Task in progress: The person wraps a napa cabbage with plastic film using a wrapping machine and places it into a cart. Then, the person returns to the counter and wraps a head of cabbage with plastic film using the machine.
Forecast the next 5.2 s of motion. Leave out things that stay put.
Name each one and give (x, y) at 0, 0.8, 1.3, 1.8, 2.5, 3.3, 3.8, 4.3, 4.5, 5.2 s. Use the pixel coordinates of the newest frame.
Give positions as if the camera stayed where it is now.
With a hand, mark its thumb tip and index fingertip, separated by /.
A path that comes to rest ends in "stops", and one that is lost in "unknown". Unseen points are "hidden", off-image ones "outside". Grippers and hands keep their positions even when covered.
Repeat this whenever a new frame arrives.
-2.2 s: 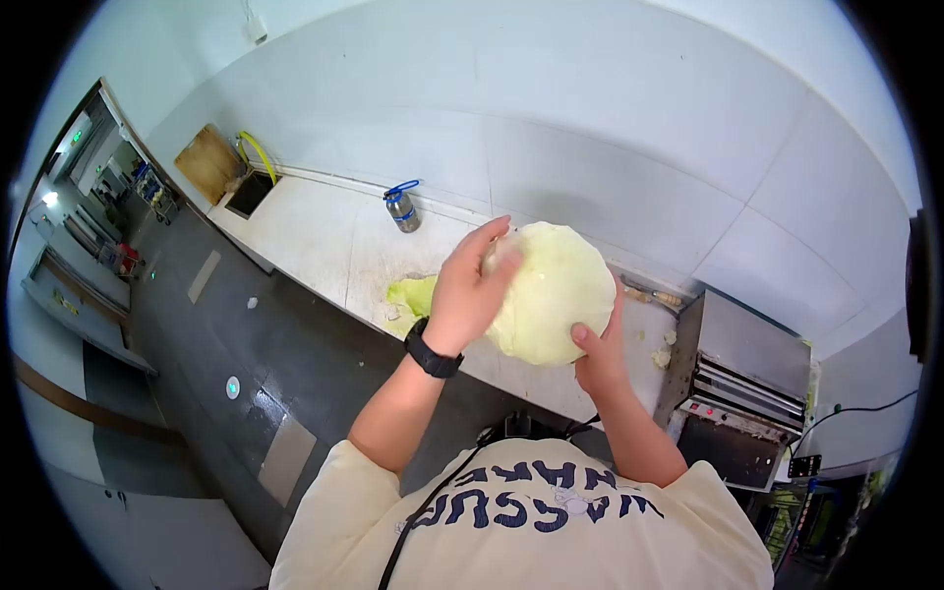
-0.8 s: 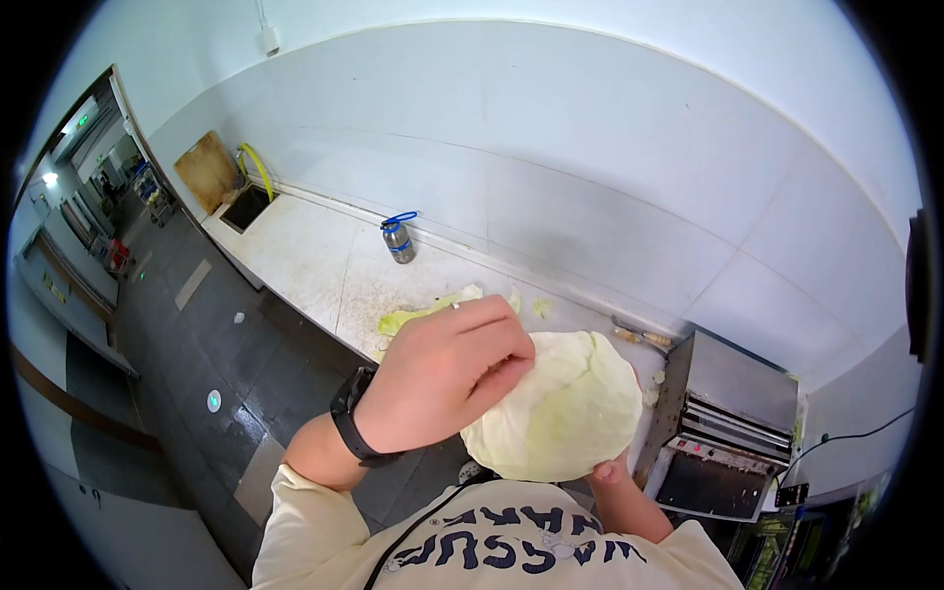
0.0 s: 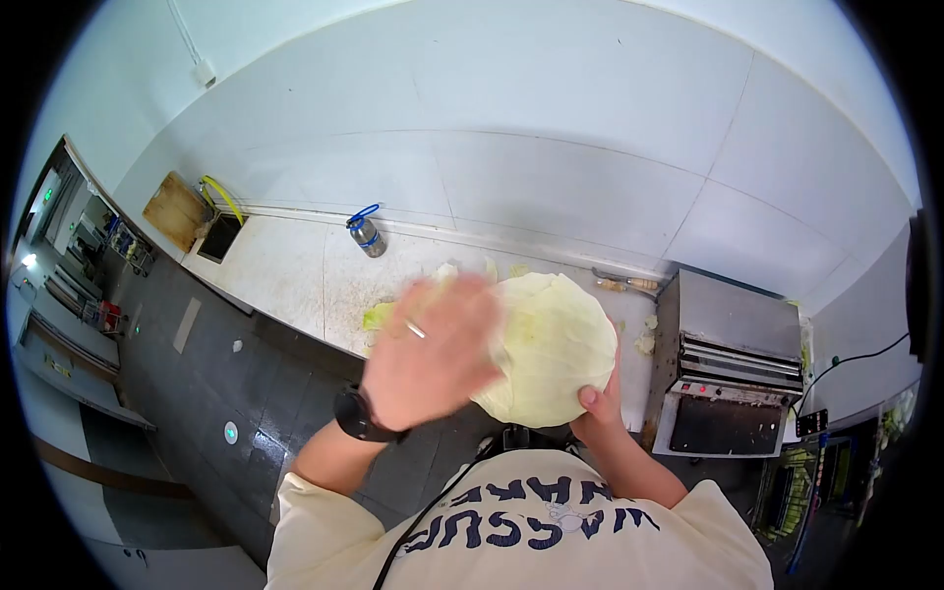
pale green cabbage head: (543, 350) (525, 312) (522, 365) (755, 435) (790, 327) (755, 314) stops
left hand: (469, 355)/(485, 306) (412, 305)/(427, 277) (497, 333)/(549, 327) (739, 449)/(729, 376) (796, 314)/(766, 308) (760, 315)/(729, 322) (768, 315)/(741, 322) (755, 305)/(733, 297) (749, 300)/(735, 295) (708, 363)/(711, 361)
right hand: (585, 389)/(591, 311) (529, 374)/(580, 287) (519, 429)/(507, 420) (782, 483)/(799, 425) (812, 334)/(805, 326) (775, 314)/(770, 294) (776, 313)/(772, 292) (778, 316)/(774, 293) (778, 316)/(774, 293) (804, 379)/(806, 372)

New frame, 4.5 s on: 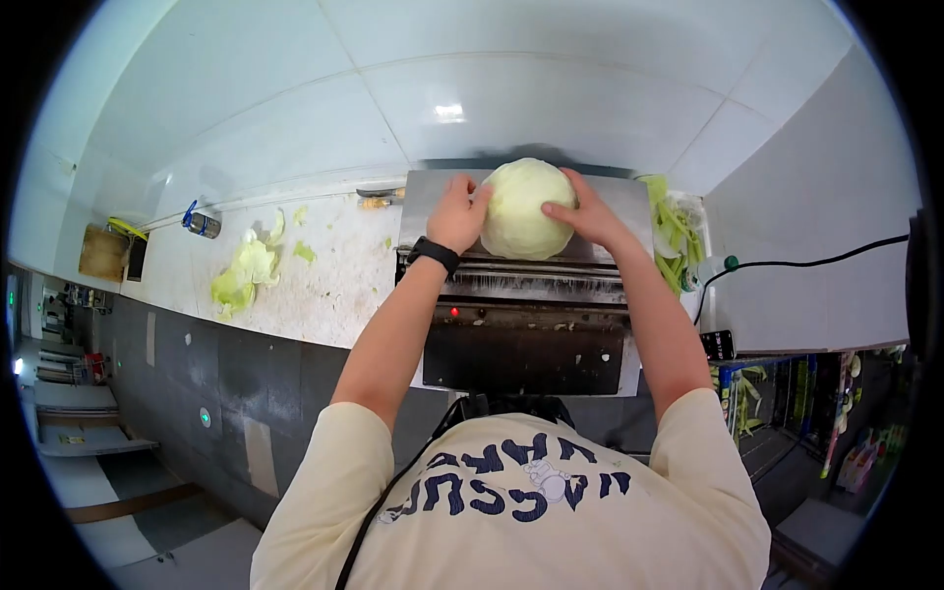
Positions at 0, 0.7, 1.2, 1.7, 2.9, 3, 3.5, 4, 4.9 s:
clear plastic film sheet: (531, 285) (531, 285) (531, 285) (522, 281) (514, 281) (515, 280) (518, 280) (523, 280) (521, 314)
left hand: (487, 191)/(472, 188) (414, 288)/(420, 284) (425, 288)/(423, 288) (424, 282)/(422, 283) (420, 275)/(421, 274) (420, 276)/(420, 274) (423, 274)/(423, 270) (429, 280)/(431, 277) (380, 350)/(381, 347)
right hand: (542, 207)/(557, 170) (634, 299)/(637, 288) (630, 301)/(627, 290) (617, 296)/(618, 296) (614, 292)/(615, 290) (614, 292)/(615, 289) (617, 288)/(617, 281) (613, 289)/(612, 284) (640, 382)/(646, 374)

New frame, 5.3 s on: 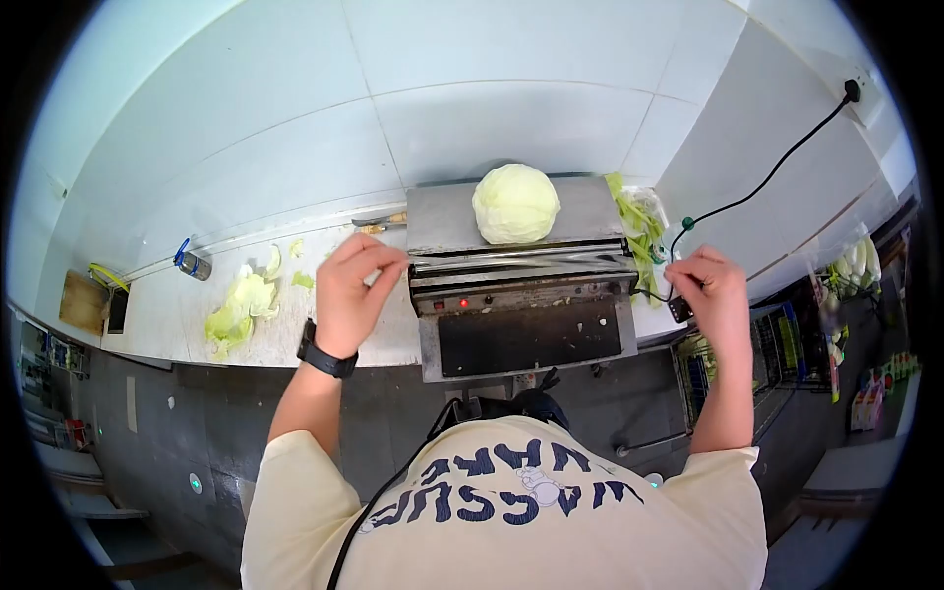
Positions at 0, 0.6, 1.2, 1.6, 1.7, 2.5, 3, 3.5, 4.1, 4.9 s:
clear plastic film sheet: (531, 265) (518, 143) (510, 201) (509, 213) (508, 217) (507, 215) (500, 209) (517, 198) (517, 206) (518, 209)
left hand: (399, 264)/(400, 257) (416, 90)/(413, 93) (437, 162)/(432, 165) (440, 176)/(435, 177) (442, 178)/(437, 179) (445, 179)/(432, 178) (425, 177)/(425, 171) (504, 168)/(503, 165) (505, 162)/(502, 165) (499, 178)/(487, 169)
right hand: (673, 277)/(677, 269) (614, 93)/(620, 97) (561, 151)/(568, 154) (552, 176)/(560, 177) (551, 180)/(560, 180) (538, 153)/(541, 148) (497, 184)/(500, 163) (539, 150)/(539, 141) (509, 154)/(507, 166) (543, 166)/(537, 176)

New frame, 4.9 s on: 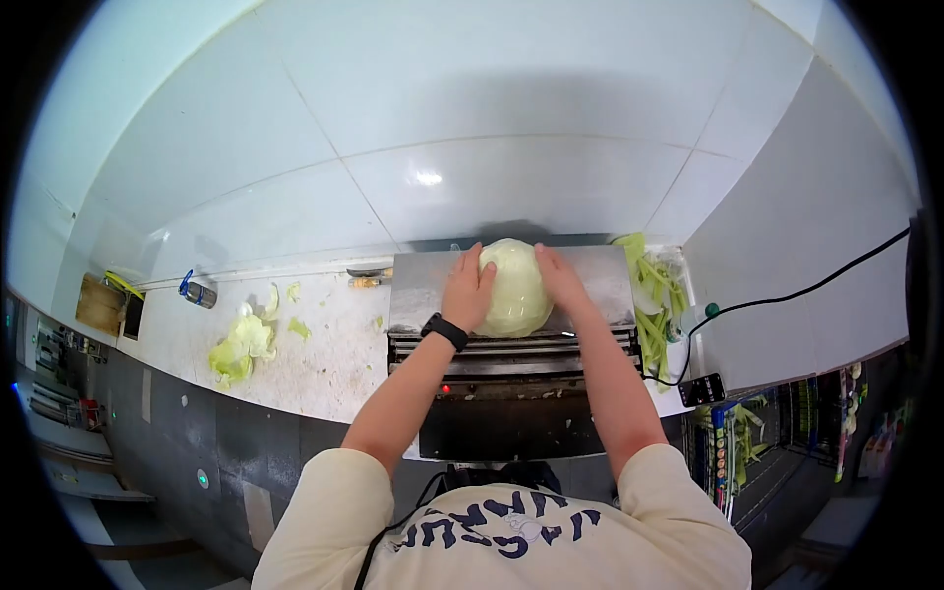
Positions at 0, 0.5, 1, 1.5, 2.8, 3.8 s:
pale green cabbage head: (510, 288) (507, 288) (507, 290) (509, 298) (510, 395) (489, 435)
clear plastic film sheet: (510, 295) (507, 295) (507, 301) (509, 313) (508, 386) (477, 433)
left hand: (487, 263)/(477, 245) (488, 260)/(474, 265) (492, 260)/(474, 266) (472, 261)/(487, 274) (480, 442)/(458, 387) (457, 477)/(438, 429)
right hand: (545, 242)/(540, 249) (528, 257)/(536, 260) (514, 281)/(533, 262) (524, 295)/(531, 262) (528, 409)/(541, 353) (502, 453)/(518, 398)

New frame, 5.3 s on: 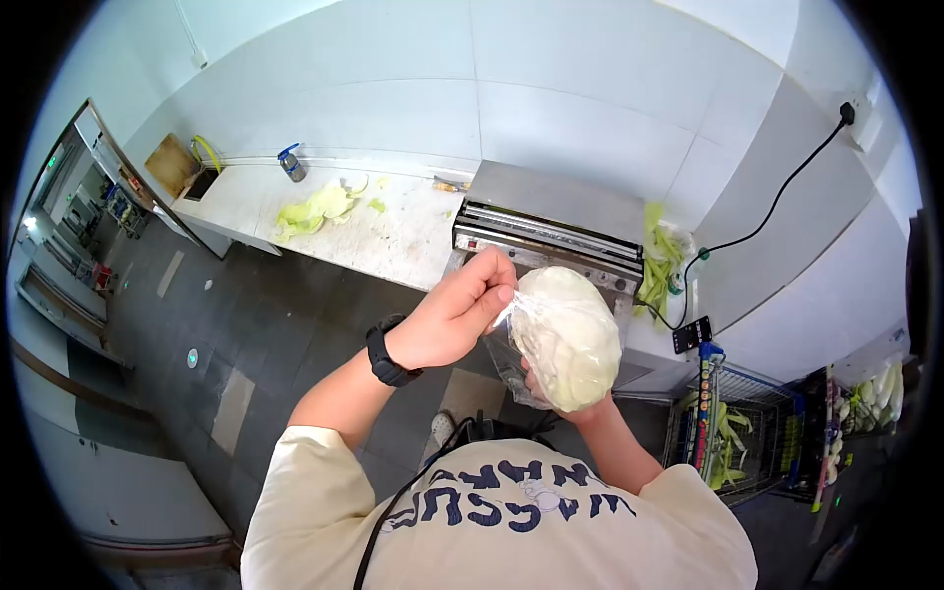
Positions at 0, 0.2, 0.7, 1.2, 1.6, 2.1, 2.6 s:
pale green cabbage head: (565, 338) (570, 338) (560, 349) (584, 340) (568, 344) (578, 348) (586, 291)
clear plastic film sheet: (550, 333) (548, 343) (546, 356) (577, 342) (565, 347) (570, 352) (581, 306)
left hand: (512, 297)/(508, 297) (521, 313)/(517, 309) (529, 303)/(521, 303) (522, 338)/(545, 310) (561, 346)/(573, 270) (583, 307)/(600, 293) (497, 252)/(558, 255)
right hand: (590, 324)/(544, 317) (594, 327)/(550, 314) (578, 327)/(523, 325) (584, 314)/(532, 304) (570, 340)/(548, 295) (594, 318)/(544, 306) (597, 316)/(552, 315)

